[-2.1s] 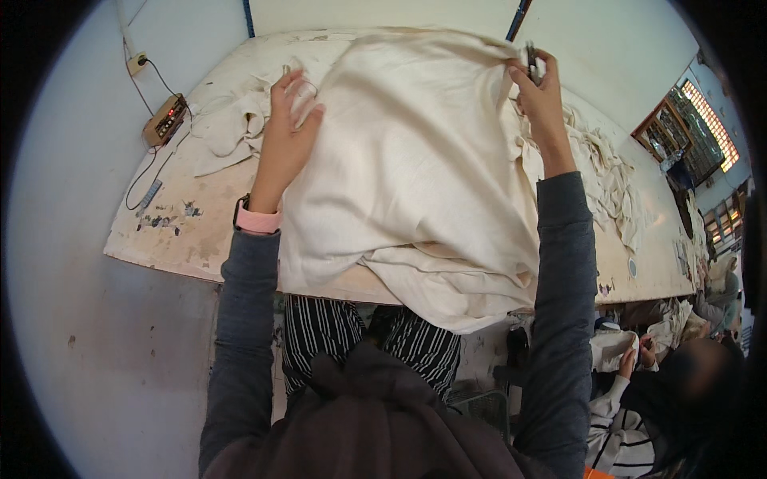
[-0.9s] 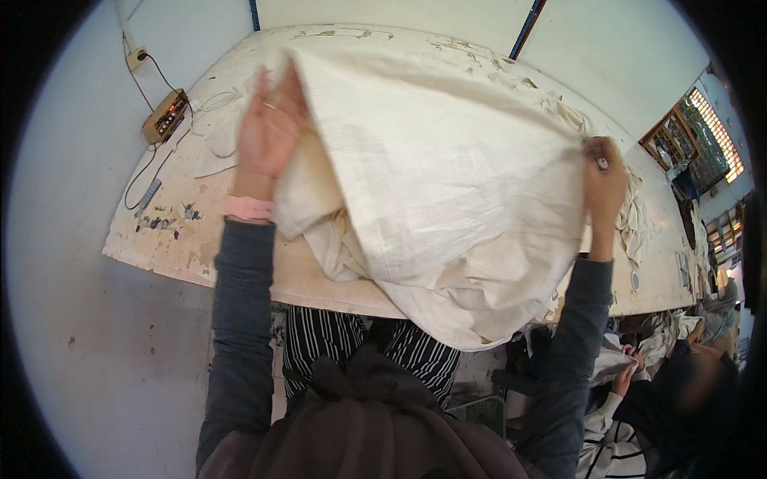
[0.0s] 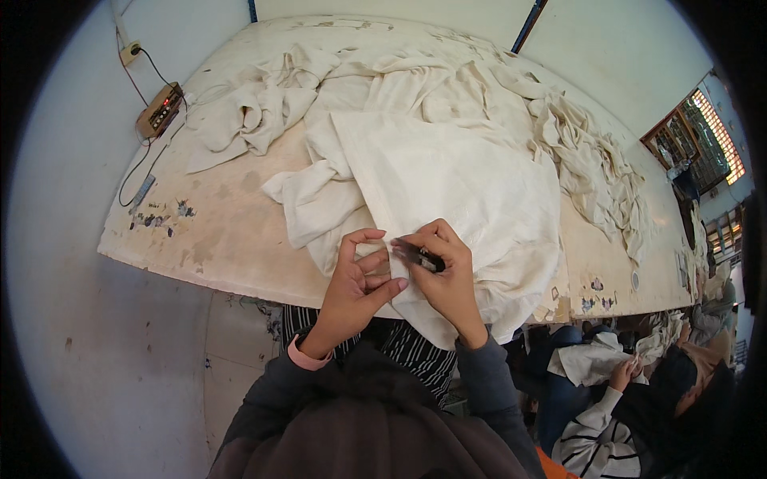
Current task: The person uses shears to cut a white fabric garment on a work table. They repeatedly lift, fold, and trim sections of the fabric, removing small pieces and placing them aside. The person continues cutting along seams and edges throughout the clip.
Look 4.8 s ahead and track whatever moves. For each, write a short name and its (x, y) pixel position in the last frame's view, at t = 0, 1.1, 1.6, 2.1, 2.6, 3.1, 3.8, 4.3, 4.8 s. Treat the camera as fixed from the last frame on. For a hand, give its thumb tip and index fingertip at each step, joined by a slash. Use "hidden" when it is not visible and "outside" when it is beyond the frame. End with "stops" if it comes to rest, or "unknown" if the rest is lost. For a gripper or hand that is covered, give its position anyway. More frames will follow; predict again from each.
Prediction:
cream white fabric garment: (443, 204) (439, 220) (441, 226) (440, 227) (437, 225) (438, 226) (441, 224) (445, 227) (447, 229)
black thread snips: (421, 256) (425, 293) (460, 296) (431, 299) (427, 296) (433, 300) (434, 327) (424, 299) (429, 304)
left hand: (400, 282)/(379, 235) (395, 303)/(404, 261) (397, 309)/(400, 258) (398, 309)/(400, 256) (398, 309)/(400, 256) (399, 310)/(400, 256) (398, 286)/(386, 220) (397, 302)/(402, 230) (401, 304)/(401, 228)
right hand: (405, 252)/(404, 243) (421, 295)/(428, 283) (424, 281)/(448, 296) (415, 295)/(431, 294) (414, 293)/(431, 294) (408, 292)/(417, 287) (404, 351)/(419, 315) (410, 297)/(429, 300) (414, 298)/(432, 303)

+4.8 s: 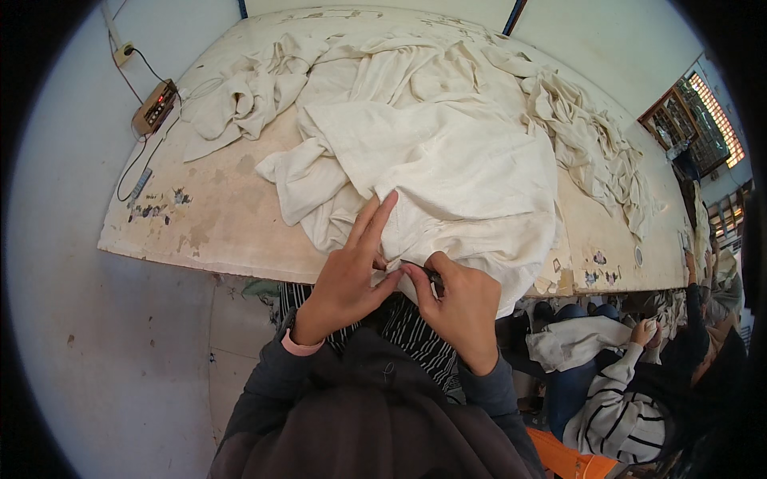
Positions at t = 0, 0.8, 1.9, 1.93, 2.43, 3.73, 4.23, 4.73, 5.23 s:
black thread snips: (424, 273) (422, 277) (427, 316) (427, 317) (417, 310) (426, 280) (421, 281) (406, 279) (392, 302)
left hand: (396, 274)/(391, 193) (390, 277)/(386, 193) (373, 260)/(368, 194) (370, 256)/(367, 195) (381, 243)/(345, 176) (384, 265)/(356, 184) (384, 270)/(361, 191) (386, 280)/(374, 202) (331, 283)/(389, 224)
right hand: (409, 267)/(428, 272) (401, 272)/(425, 275) (396, 312)/(397, 306) (396, 316)/(398, 309) (390, 310)/(395, 306) (409, 279)/(425, 267) (401, 283)/(416, 266) (398, 282)/(405, 263) (398, 296)/(386, 260)

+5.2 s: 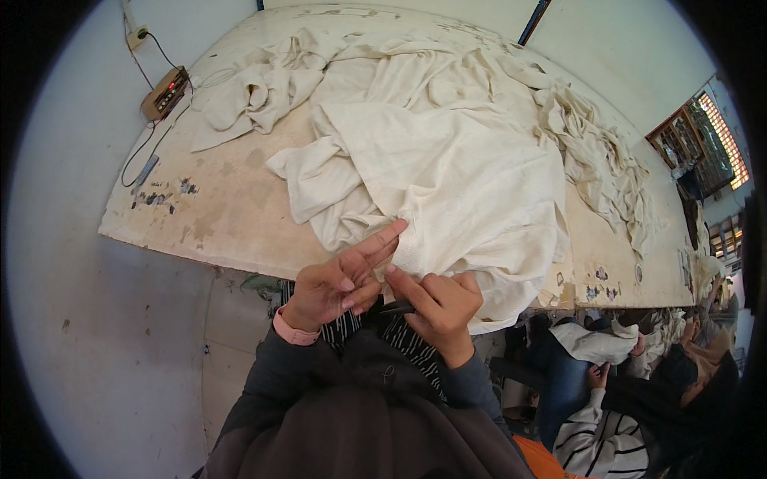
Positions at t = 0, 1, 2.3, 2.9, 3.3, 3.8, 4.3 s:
cream white fabric garment: (446, 195) (442, 197) (399, 211) (416, 202) stops
black thread snips: (399, 308) hidden hidden (464, 323) (452, 335) (452, 339) (477, 312)
left hand: (341, 286)/(400, 229) (349, 225)/(361, 218) (204, 187)/(188, 170) (396, 236)/(385, 186) (434, 293)/(433, 278) (413, 273)/(412, 274) (418, 287)/(419, 277)
right hand: (405, 302)/(396, 265) (366, 338)/(361, 327) (519, 296)/(525, 292) (458, 328)/(450, 302) (449, 346)/(438, 320) (445, 347)/(437, 319) (466, 322)/(481, 307)

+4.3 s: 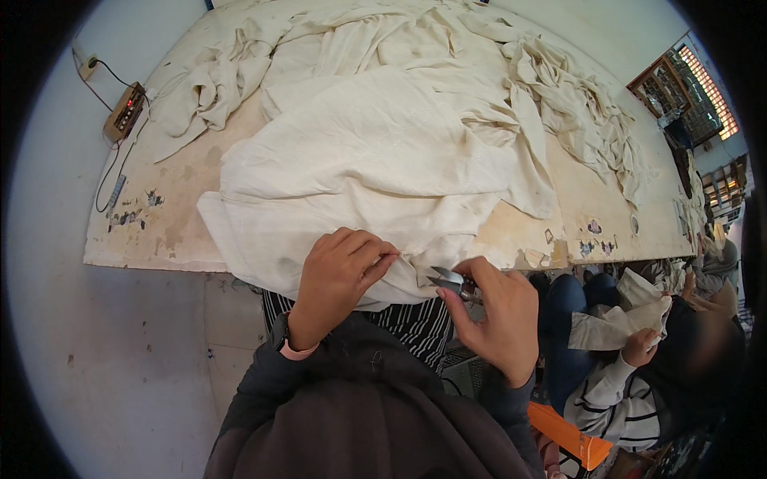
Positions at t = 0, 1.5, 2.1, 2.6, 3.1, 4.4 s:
cream white fabric garment: (378, 177) (373, 172) (372, 174) (370, 176) (367, 176) (431, 182)
black thread snips: (455, 284) (475, 247) (460, 250) (433, 251) (439, 249) (687, 222)
left hand: (389, 262)/(389, 252) (381, 247)/(354, 205) (380, 246)/(359, 201) (388, 251)/(366, 205) (383, 247)/(361, 202) (230, 184)/(226, 177)
right hand: (444, 296)/(459, 277) (439, 245)/(441, 230) (436, 248)/(447, 235) (422, 257)/(429, 239) (427, 259)/(436, 238) (670, 177)/(673, 181)

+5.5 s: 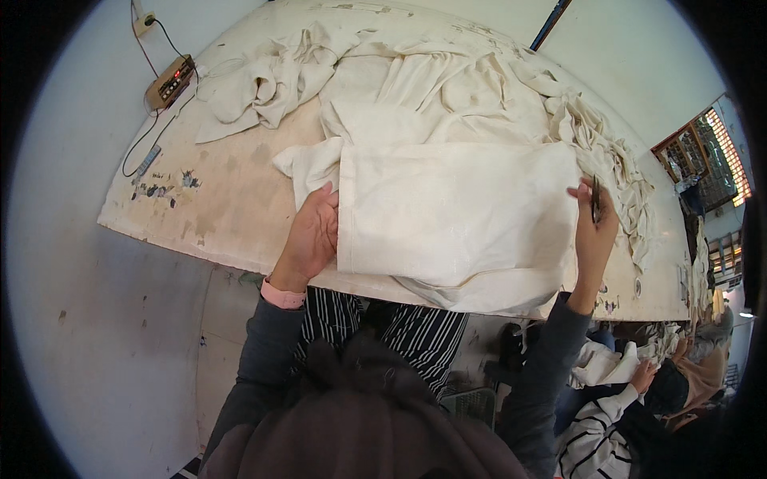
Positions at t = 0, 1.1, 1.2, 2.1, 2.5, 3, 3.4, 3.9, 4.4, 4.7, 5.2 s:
black thread snips: (596, 201) (434, 251) (427, 254) (429, 252) (424, 254) (439, 242) (476, 173) (418, 251) (423, 258) (445, 240) (430, 302)
left hand: (330, 186)/(367, 188) (356, 223)/(392, 218) (356, 227)/(397, 220) (366, 235)/(404, 226) (367, 236)/(405, 229) (384, 239)/(402, 224) (401, 267)/(379, 224) (371, 237)/(394, 237) (371, 238)/(393, 235) (379, 253)/(386, 235) (374, 247)/(382, 225)
right hand: (583, 184)/(582, 180) (413, 246)/(431, 237) (407, 251)/(428, 242) (413, 251)/(430, 247) (409, 253)/(425, 250) (412, 241)/(425, 229) (450, 170)/(453, 169) (406, 260)/(420, 240) (395, 264)/(413, 242) (430, 243)/(438, 224) (415, 306)/(433, 291)

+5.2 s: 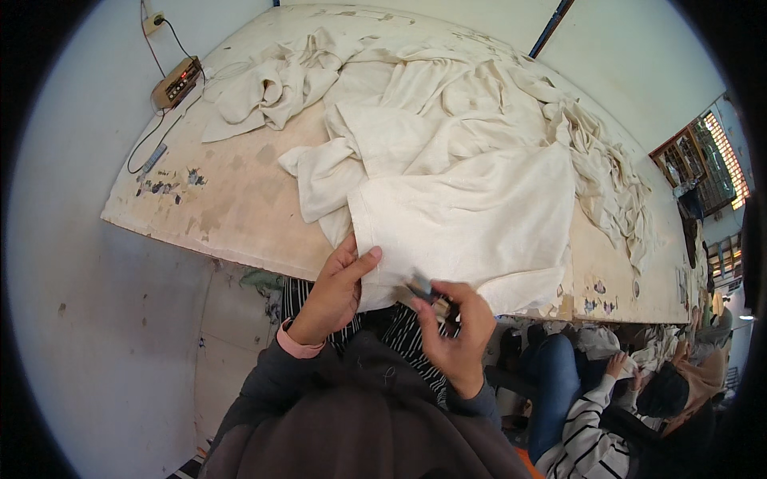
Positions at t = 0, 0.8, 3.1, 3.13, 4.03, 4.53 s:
cream white fabric garment: (448, 201) (451, 204) (458, 212) (460, 214) (432, 201) (447, 202)
black thread snips: (430, 296) (409, 304) (456, 299) (465, 297) (429, 296) (397, 280)
left hand: (376, 243)/(384, 223) (377, 247)/(397, 233) (409, 293)/(407, 261) (394, 281)/(391, 249) (328, 257)/(321, 242) (348, 274)/(337, 223)
right hand: (416, 300)/(433, 285) (405, 310)/(416, 299) (445, 300)/(460, 290) (450, 299)/(467, 290) (414, 290)/(412, 266) (377, 274)/(381, 260)

